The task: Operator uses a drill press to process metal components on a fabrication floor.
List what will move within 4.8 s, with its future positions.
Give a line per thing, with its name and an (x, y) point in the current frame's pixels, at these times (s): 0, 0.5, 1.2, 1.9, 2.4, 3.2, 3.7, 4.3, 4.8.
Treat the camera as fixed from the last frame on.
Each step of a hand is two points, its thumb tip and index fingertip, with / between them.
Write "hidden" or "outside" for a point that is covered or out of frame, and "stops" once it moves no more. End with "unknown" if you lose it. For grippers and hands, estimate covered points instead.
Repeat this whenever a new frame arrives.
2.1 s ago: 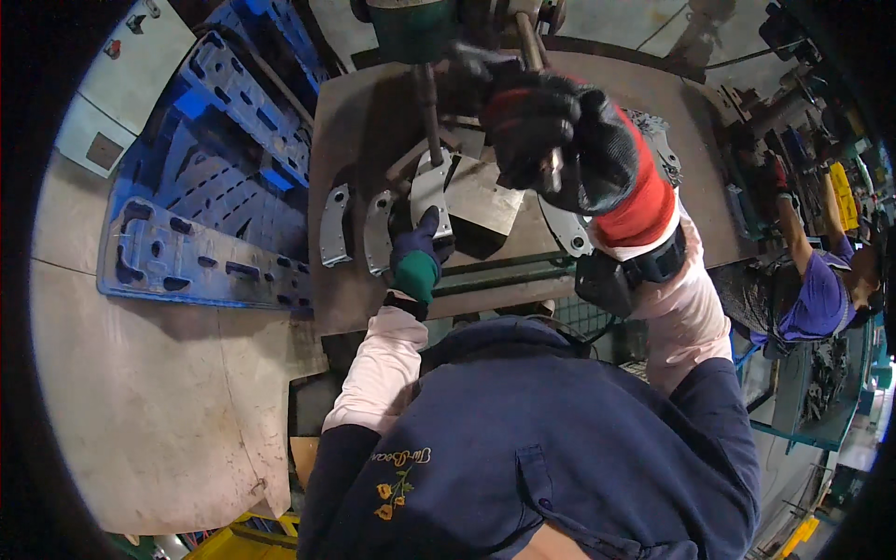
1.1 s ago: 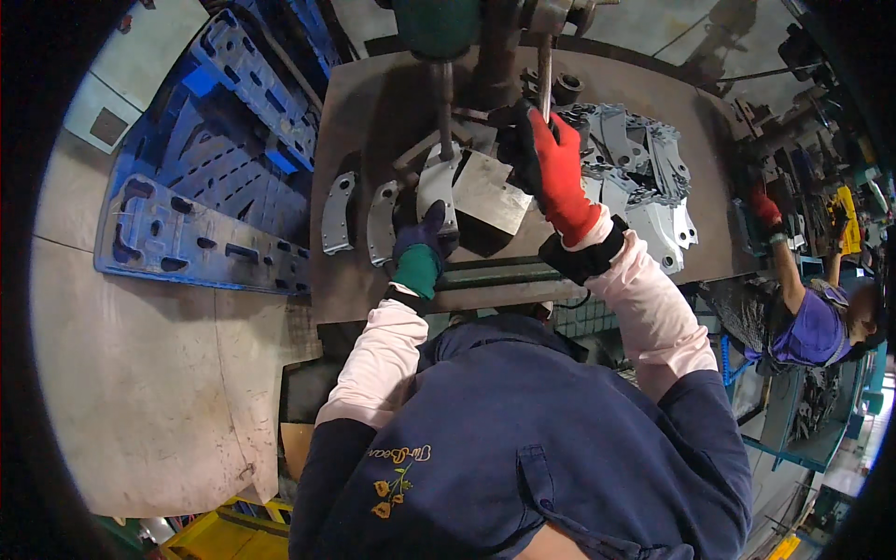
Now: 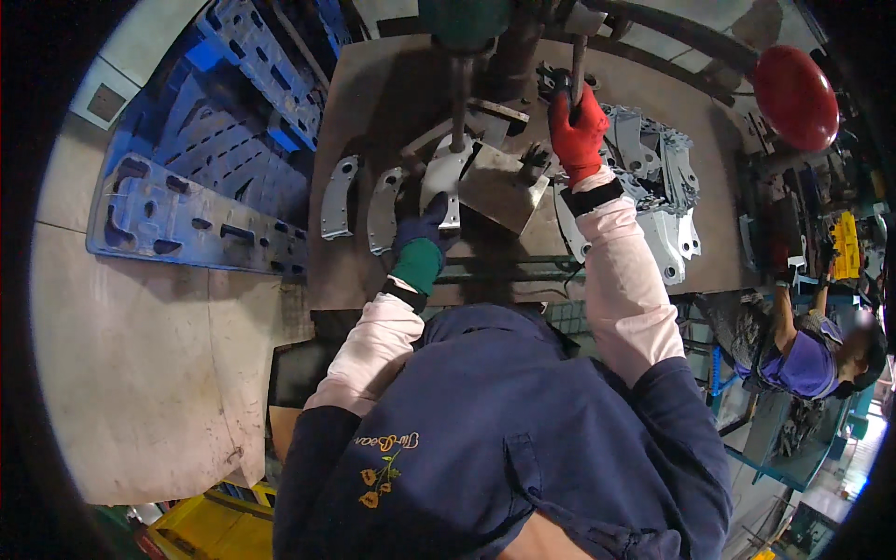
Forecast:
drill press feed handle with metal spokes: (578, 62) (581, 40) (570, 26) (578, 9) outside outside (622, 16) (577, 25) (577, 25)
curved gray metal plate with holes: (444, 178) (441, 178) (438, 183) (439, 184) (439, 216) (376, 207) (383, 205) (381, 202) (380, 210)
left hand: (458, 219)/(436, 190) (442, 195)/(429, 197) (441, 199)/(419, 192) (442, 197)/(441, 201) (436, 244)/(438, 235) (377, 231)/(380, 233) (407, 226)/(362, 212) (402, 234)/(359, 215) (388, 237)/(360, 234)
right hand: (553, 94)/(564, 78) (564, 77)/(571, 65) (548, 78)/(555, 74) (653, 32)/(610, 45) (732, 24)/outside (730, 24)/outside (723, 32)/(660, 8) (584, 248)/(592, 209) (581, 253)/(578, 229)

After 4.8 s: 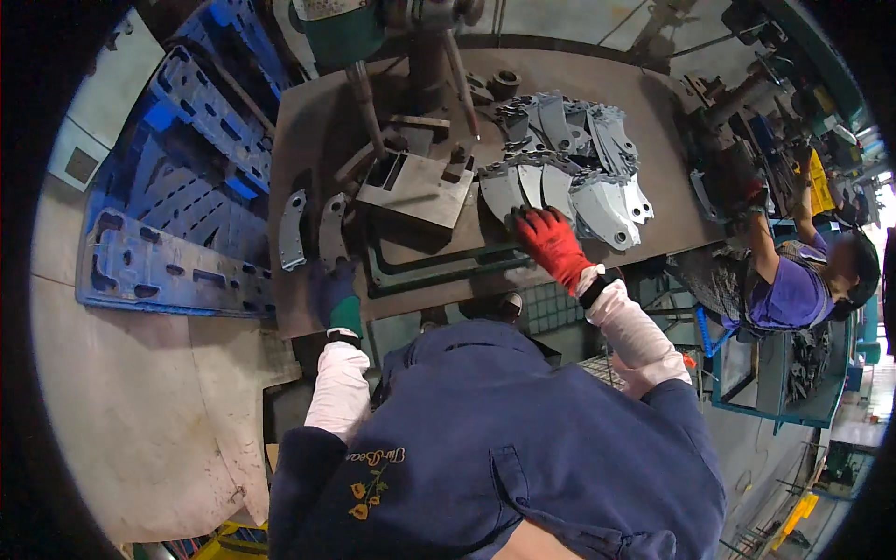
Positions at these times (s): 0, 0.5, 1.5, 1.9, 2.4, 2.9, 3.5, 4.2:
drill press feed handle with metal spokes: (445, 25) (445, 25) outside outside outside (464, 61) (474, 63) (487, 53)
curved gray metal plate with holes: (501, 199) (463, 224) (374, 220) (374, 201) (365, 195) stops
left hand: (344, 259)/(319, 261) (419, 248)/(425, 219) (387, 244)/(389, 242) (387, 218)/(396, 224) (389, 217)/(385, 212) (383, 212)/(379, 208) (377, 207)/(388, 220) (382, 213)/(386, 218)
right hand: (526, 239)/(517, 216) (510, 177)/(499, 160) (434, 16)/outside outside outside (431, 108)/(427, 123) (446, 115)/(439, 109) (455, 90)/(461, 84)

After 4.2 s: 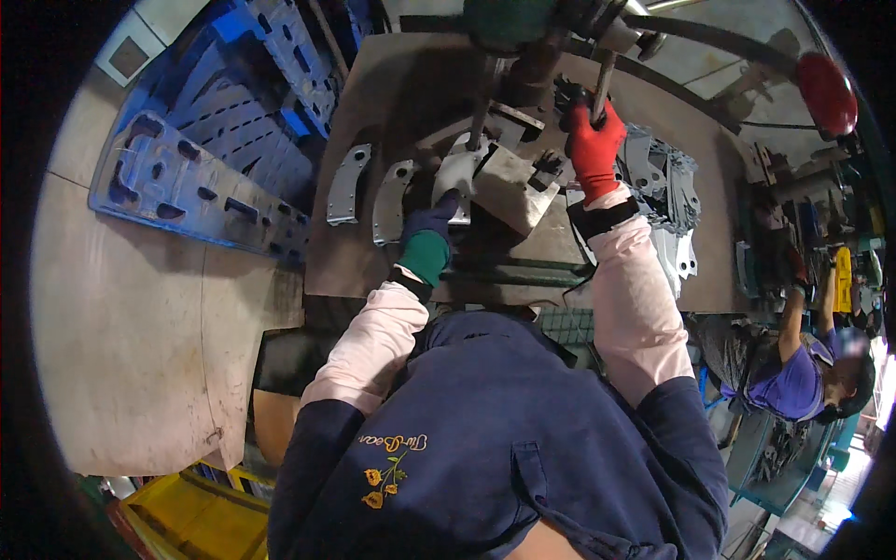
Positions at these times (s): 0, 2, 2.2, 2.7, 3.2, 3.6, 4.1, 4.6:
drill press feed handle with metal spokes: (606, 73) (585, 57) (592, 79) (637, 31) (654, 22) (647, 40) (624, 39) (629, 48)
curved gray metal plate with holes: (455, 175) (452, 175) (463, 172) (455, 176) (410, 235) (386, 200) (389, 192) (397, 188)
left hand: (451, 197)/(451, 201) (454, 215)/(444, 197) (453, 197)/(448, 200) (442, 206)/(434, 191) (409, 280)/(401, 257) (378, 251)/(376, 227) (403, 225)/(373, 208) (412, 219)/(379, 195)
right hand: (573, 101)/(578, 97) (563, 99)/(560, 111) (562, 116)/(552, 130) (724, 12)/outside outside (719, 20)/outside (713, 14)/outside (709, 4)/outside

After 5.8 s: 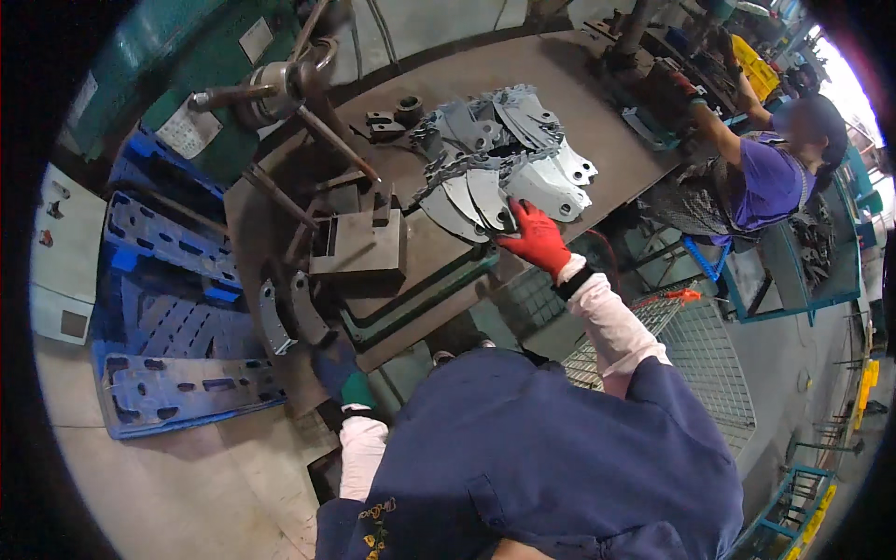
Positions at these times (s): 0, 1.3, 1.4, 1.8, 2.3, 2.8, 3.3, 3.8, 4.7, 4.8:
drill press feed handle with metal spokes: (280, 95) (280, 95) (280, 95) (280, 95) (280, 95) (273, 92) (254, 95) (294, 113) (339, 129) (342, 128)
curved gray metal plate with holes: (448, 213) (488, 236) (488, 239) (450, 258) (400, 300) (338, 287) (331, 260) stops
left hand: (347, 341)/(324, 344) (439, 274)/(422, 249) (449, 275)/(433, 249) (436, 302)/(430, 286) (406, 349)/(415, 329) (368, 326)/(363, 312) (337, 276)/(349, 283) (337, 275)/(335, 279) (346, 282)/(321, 277) (340, 279)/(320, 283)
right hand: (501, 241)/(513, 199) (545, 210)/(533, 202) (544, 216)/(531, 206) (523, 225)/(505, 220) (432, 251)/(424, 258) (309, 34)/(243, 97) (253, 54)/(200, 90) (262, 82)/(219, 120) (336, 185)/(339, 199) (338, 183)/(342, 198)

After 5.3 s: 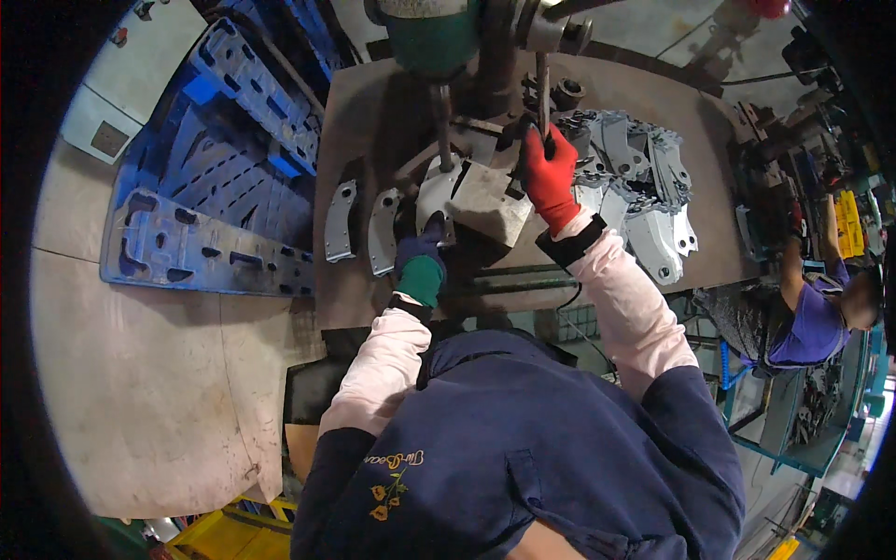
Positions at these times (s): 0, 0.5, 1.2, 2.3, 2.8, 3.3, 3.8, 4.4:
drill press feed handle with metal spokes: (542, 81) (549, 67) (576, 42) (498, 11) outside outside (580, 16) (556, 20)
curved gray metal plate with holes: (435, 196) (435, 199) (436, 199) (434, 188) (413, 191) (427, 227) (371, 231) (385, 219)
left hand: (434, 244)/(435, 213) (440, 222)/(433, 220) (443, 219)/(425, 207) (442, 236)/(439, 223) (437, 225)/(410, 204) (444, 261)/(402, 243) (391, 261)/(348, 247) (407, 252)/(368, 234)
right hand: (524, 132)/(524, 131) (535, 117)/(535, 114) (563, 54)/(570, 48) (577, 5)/(542, 25) outside/(512, 1) outside (654, 32)/(592, 56) (681, 293)/(663, 285)

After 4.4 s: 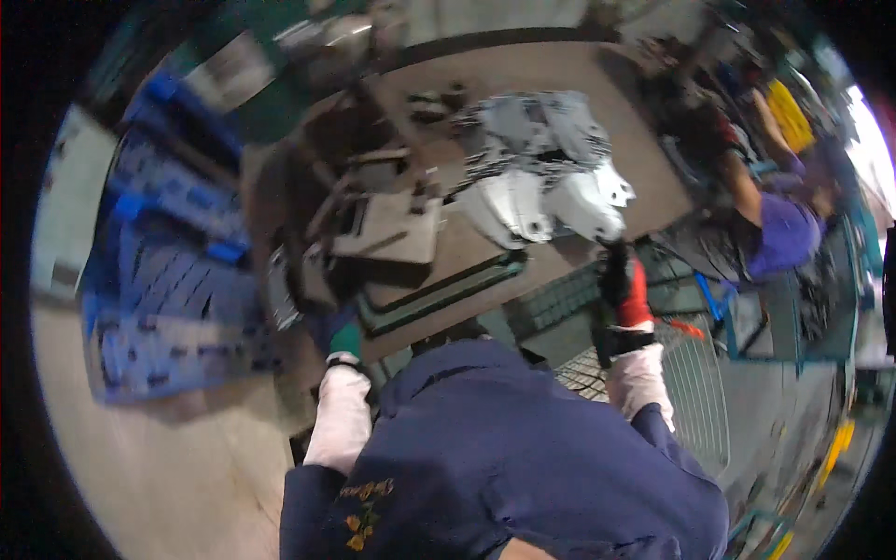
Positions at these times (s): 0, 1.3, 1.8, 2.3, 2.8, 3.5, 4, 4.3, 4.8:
drill press feed handle with metal spokes: (350, 45) (350, 45) (350, 45) (350, 45) (350, 45) (361, 30) (359, 107) (346, 117) (374, 112)
curved gray metal plate with holes: (486, 217) (511, 195) (544, 167) (410, 281) (357, 262) (345, 241) stops
left hand: (347, 299)/(307, 295) (333, 307)/(310, 302) (359, 299)/(346, 276) (397, 330)/(401, 313) (364, 293)/(374, 294) (354, 256)/(366, 266) (354, 255)/(370, 267) (354, 262)/(355, 258) (378, 277)/(352, 256)
right hand: (621, 245)/(602, 243) (522, 223)/(524, 199) (550, 187)/(554, 162) (451, 227)/(433, 224) (383, 96)/(332, 109) outside/(294, 21) (364, 92)/(264, 97) (360, 191)/(317, 192) (370, 155)/(349, 182)

